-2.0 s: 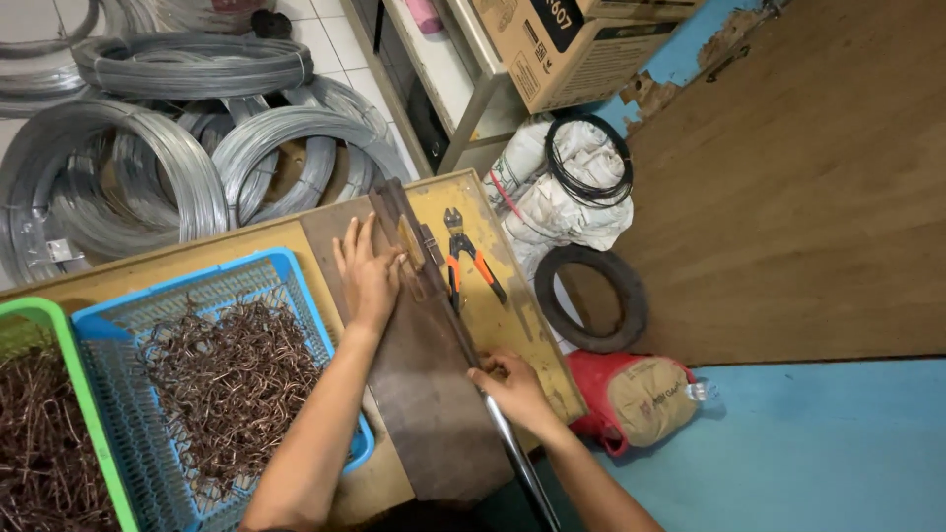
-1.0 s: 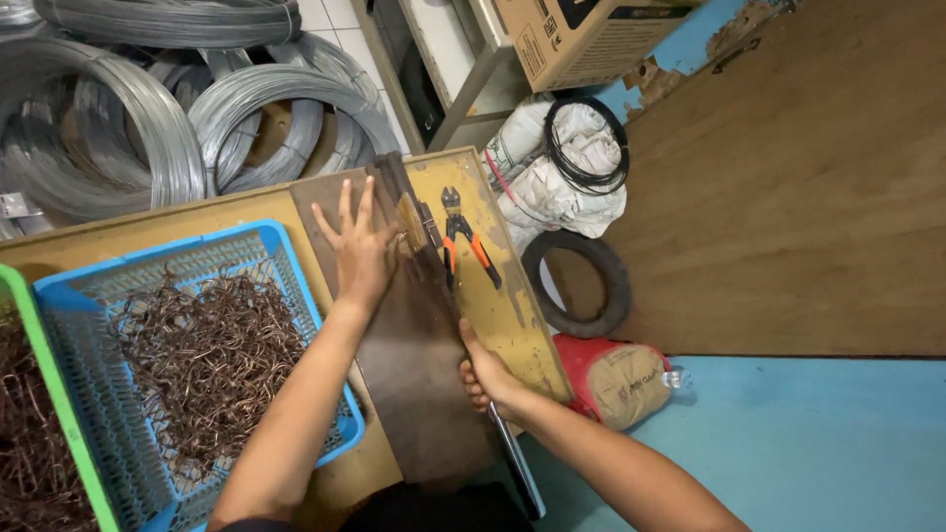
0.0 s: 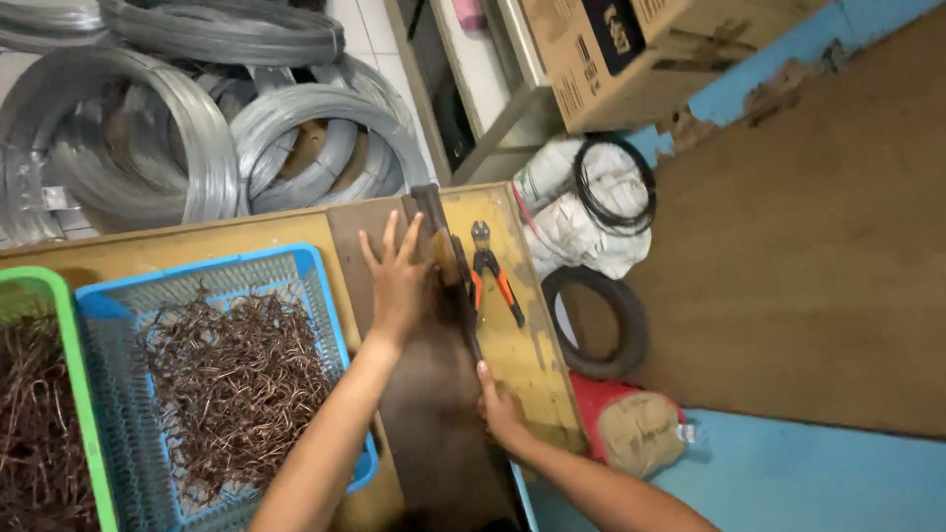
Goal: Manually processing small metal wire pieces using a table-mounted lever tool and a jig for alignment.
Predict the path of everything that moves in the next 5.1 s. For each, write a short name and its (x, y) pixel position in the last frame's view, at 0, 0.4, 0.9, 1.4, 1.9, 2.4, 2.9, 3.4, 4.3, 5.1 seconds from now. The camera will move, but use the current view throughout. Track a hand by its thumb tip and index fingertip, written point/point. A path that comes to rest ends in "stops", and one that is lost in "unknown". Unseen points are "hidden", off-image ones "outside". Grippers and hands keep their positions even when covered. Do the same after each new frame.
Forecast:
long metal lever handle: (480, 364) (481, 366) (484, 368) (487, 369) (487, 371) (482, 371) (489, 384) (509, 375) (493, 380) (476, 372)
small copper wire piece: hidden hidden hidden hidden hidden hidden (434, 278) (435, 274) (425, 315) (360, 406)
left hand: (435, 267)/(443, 263) (437, 271)/(435, 265) (438, 268)/(436, 264) (439, 270)/(436, 265) (442, 270)/(437, 269) (439, 271)/(435, 269) (431, 278)/(429, 272) (431, 276)/(431, 269) (415, 321)/(414, 316) (351, 417)/(346, 411)
right hand: (485, 364)/(487, 414) (479, 365)/(478, 419) (482, 361)/(483, 419) (485, 360)/(486, 417) (485, 359)/(485, 416) (479, 366)/(476, 405) (478, 397)/(496, 388) (498, 378)/(514, 385) (485, 388)/(499, 388) (374, 386)/(371, 369)

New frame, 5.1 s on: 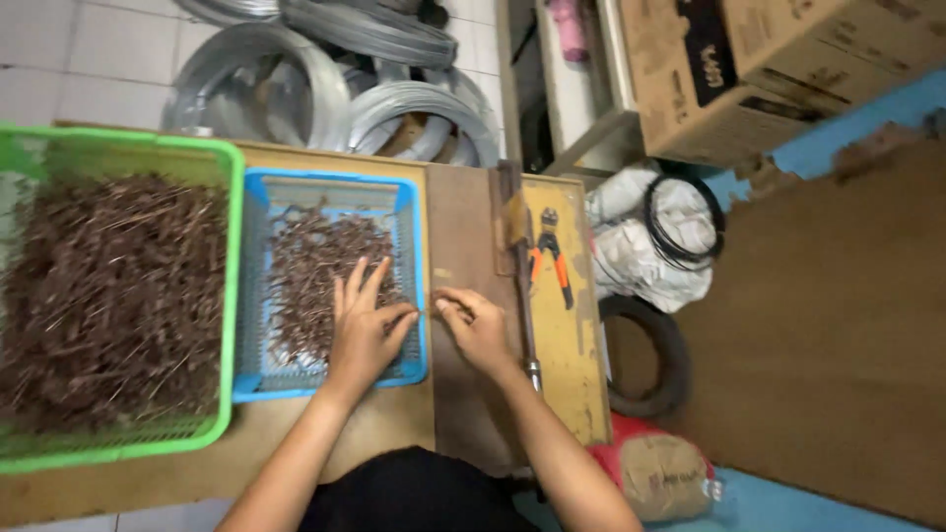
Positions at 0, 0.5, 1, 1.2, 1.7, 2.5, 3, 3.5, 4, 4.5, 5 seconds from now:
long metal lever handle: (528, 325) (528, 325) (528, 325) (528, 325) (528, 325) (528, 325) (528, 325) (528, 325) (528, 325) (531, 345) (550, 335)
small copper wire piece: (426, 310) (356, 303) hidden hidden hidden hidden hidden hidden hidden hidden hidden
small copper wire piece: hidden hidden hidden hidden hidden (186, 262) (187, 258) (318, 248) (457, 243) (489, 239) (488, 233)
left hand: (417, 317)/(414, 311) (325, 319)/(327, 312) (209, 330)/(211, 348) (191, 337)/(187, 339) (193, 331)/(193, 337) (162, 305)/(123, 279) (164, 276)/(158, 267) (295, 261)/(301, 253) (451, 245)/(448, 243) (474, 242)/(473, 241) (473, 234)/(475, 233)
right hand: (438, 305)/(438, 290) (371, 297)/(375, 296) (256, 281)/(256, 275) (192, 267)/(197, 259) (176, 255)/(188, 249) (173, 246)/(199, 199) (207, 244)/(213, 224) (341, 241)/(337, 238) (520, 281)/(533, 267) (519, 356)/(533, 361) (538, 345)/(547, 359)

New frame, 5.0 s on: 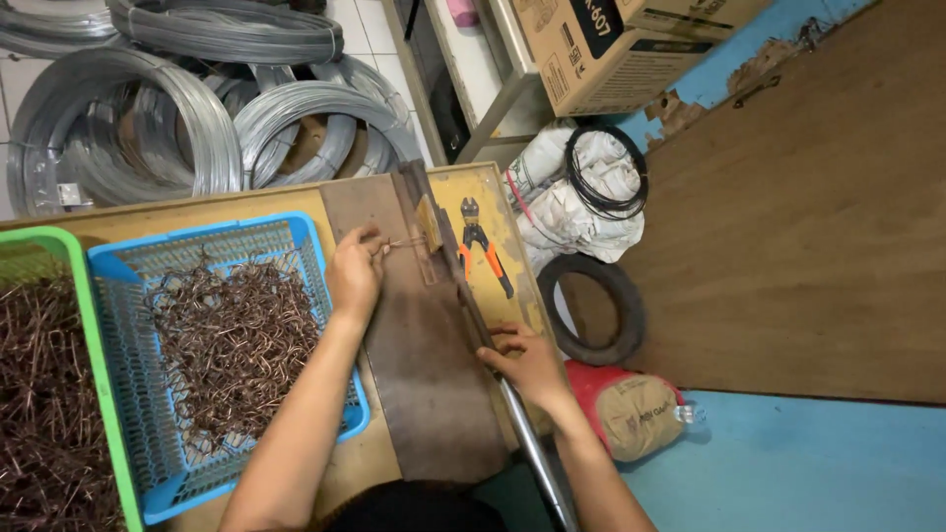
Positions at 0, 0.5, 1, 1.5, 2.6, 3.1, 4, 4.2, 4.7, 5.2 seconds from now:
long metal lever handle: (486, 343) (492, 341) (493, 339) (497, 333) (481, 341) (475, 343) (478, 329) (474, 325) (470, 316) (469, 319)
small copper wire piece: (404, 242) (407, 246) (408, 251) (410, 248) (425, 240) (425, 238) hidden hidden hidden hidden
left hand: (388, 248)/(390, 246) (391, 254)/(394, 253) (388, 263)/(391, 266) (399, 254)/(401, 254) (417, 241)/(417, 237) (419, 240)/(417, 236) (427, 233)/(423, 229) (425, 233)/(421, 232) (413, 232)/(431, 228) (423, 234)/(435, 233)
right hand: (478, 353)/(491, 364) (485, 350)/(496, 360) (488, 347)/(496, 358) (490, 340)/(501, 353) (474, 357)/(493, 364) (467, 358)/(483, 366) (478, 309)/(474, 371) (473, 308)/(476, 367) (474, 314)/(481, 364) (474, 322)/(475, 372)

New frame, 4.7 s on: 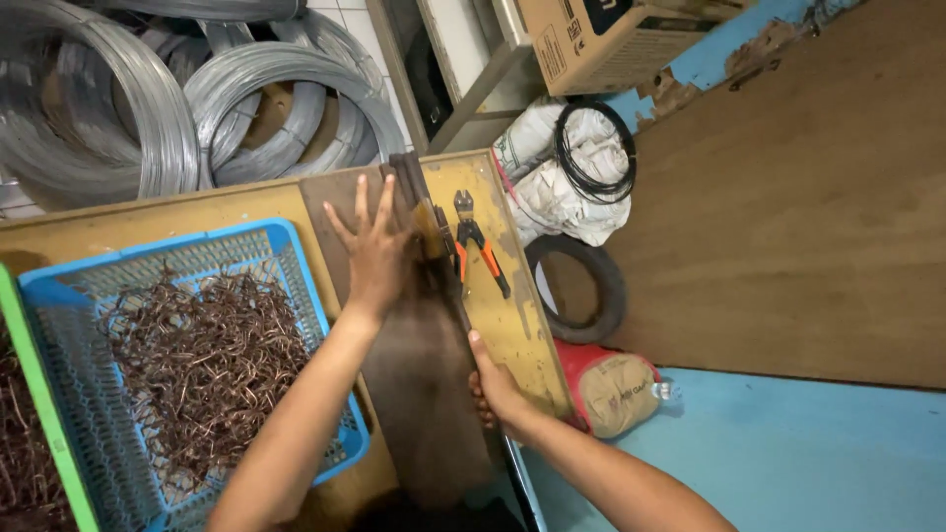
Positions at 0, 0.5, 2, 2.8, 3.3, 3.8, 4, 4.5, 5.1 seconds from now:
long metal lever handle: (473, 337) (468, 334) (468, 341) (468, 354) (493, 361) (500, 354) (502, 353) (499, 354) (474, 362)
small copper wire piece: hidden hidden hidden hidden (417, 246) (419, 252) (425, 260) (428, 261) (420, 304)
left hand: (405, 240)/(425, 235) (416, 241)/(429, 240) (420, 242)/(417, 234) (418, 245)/(412, 240) (410, 249)/(410, 245) (413, 254)/(414, 245) (420, 263)/(418, 258) (422, 272)/(420, 266) (413, 311)/(408, 307)
right hand: (475, 332)/(484, 385) (472, 334)/(474, 387) (466, 336)/(465, 392) (462, 371)/(482, 372) (481, 367)/(508, 374) (489, 361)/(512, 372) (490, 360)/(512, 368) (485, 365)/(507, 375) (468, 368)/(485, 374)

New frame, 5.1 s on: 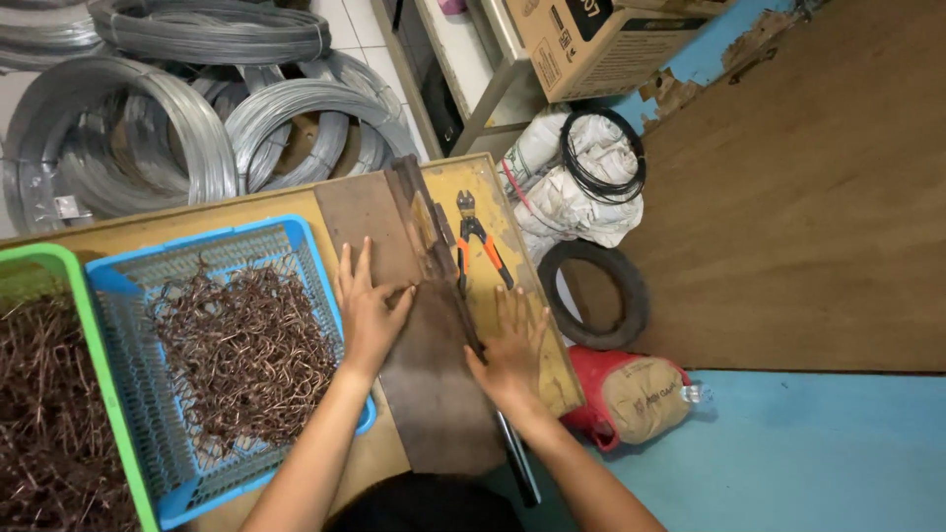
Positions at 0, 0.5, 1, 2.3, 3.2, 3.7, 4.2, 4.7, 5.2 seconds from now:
small copper wire piece: (420, 285) (412, 304) (319, 370) hidden hidden hidden hidden hidden hidden
small copper wire piece: hidden hidden hidden hidden hidden hidden (82, 379) (49, 400) (152, 390)
left hand: (413, 292)/(409, 288) (405, 312)/(402, 305) (314, 382)/(310, 378) (83, 493)/outside (44, 493)/outside (45, 492)/outside (44, 490)/outside (27, 499)/outside (121, 426)/(117, 412)
right hand: (468, 346)/(485, 352) (455, 338)/(474, 320) (327, 367)/(329, 351) (72, 437)/(69, 420) (64, 420)/(47, 376) (66, 413)/(53, 367) (66, 376)/(88, 363) (42, 385)/(87, 394) (179, 361)/(203, 374)

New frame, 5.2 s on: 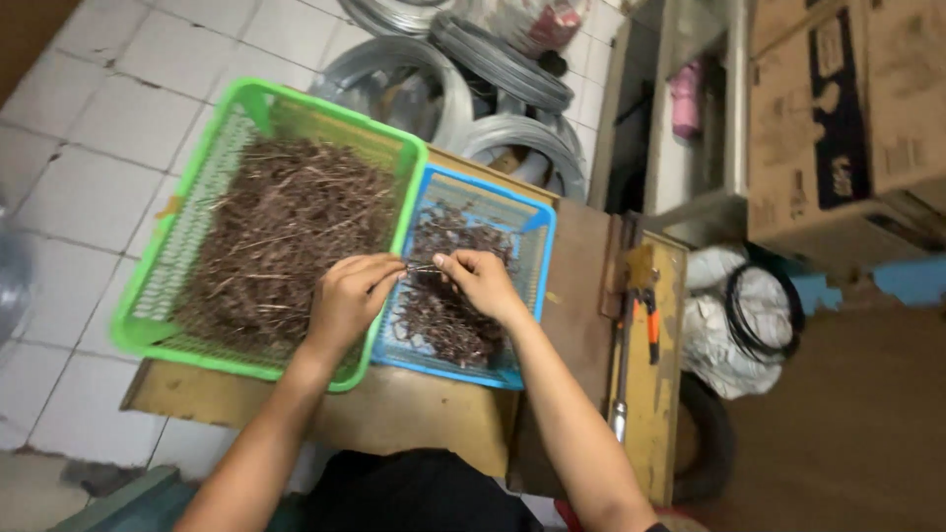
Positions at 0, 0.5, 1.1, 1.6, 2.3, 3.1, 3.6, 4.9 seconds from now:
long metal lever handle: (622, 366) (622, 366) (629, 379) (673, 377) (678, 373) (644, 378) (643, 379) (655, 351)
small copper wire piece: (421, 266) (584, 290) (603, 275) (604, 273) (602, 280) (619, 277) (626, 274) hidden
left hand: (401, 276)/(407, 265) (563, 291)/(565, 288) (587, 271)/(588, 270) (587, 271)/(592, 262) (589, 276)/(589, 280) (616, 271)/(615, 271) (625, 274)/(624, 274) (621, 273)/(630, 269)
right hand: (439, 259)/(443, 278) (624, 313)/(620, 313) (613, 390)/(609, 395) (656, 383)/(655, 396) (660, 380)/(658, 394) (627, 391)/(623, 399) (647, 372)/(593, 383) (646, 351)/(636, 396)

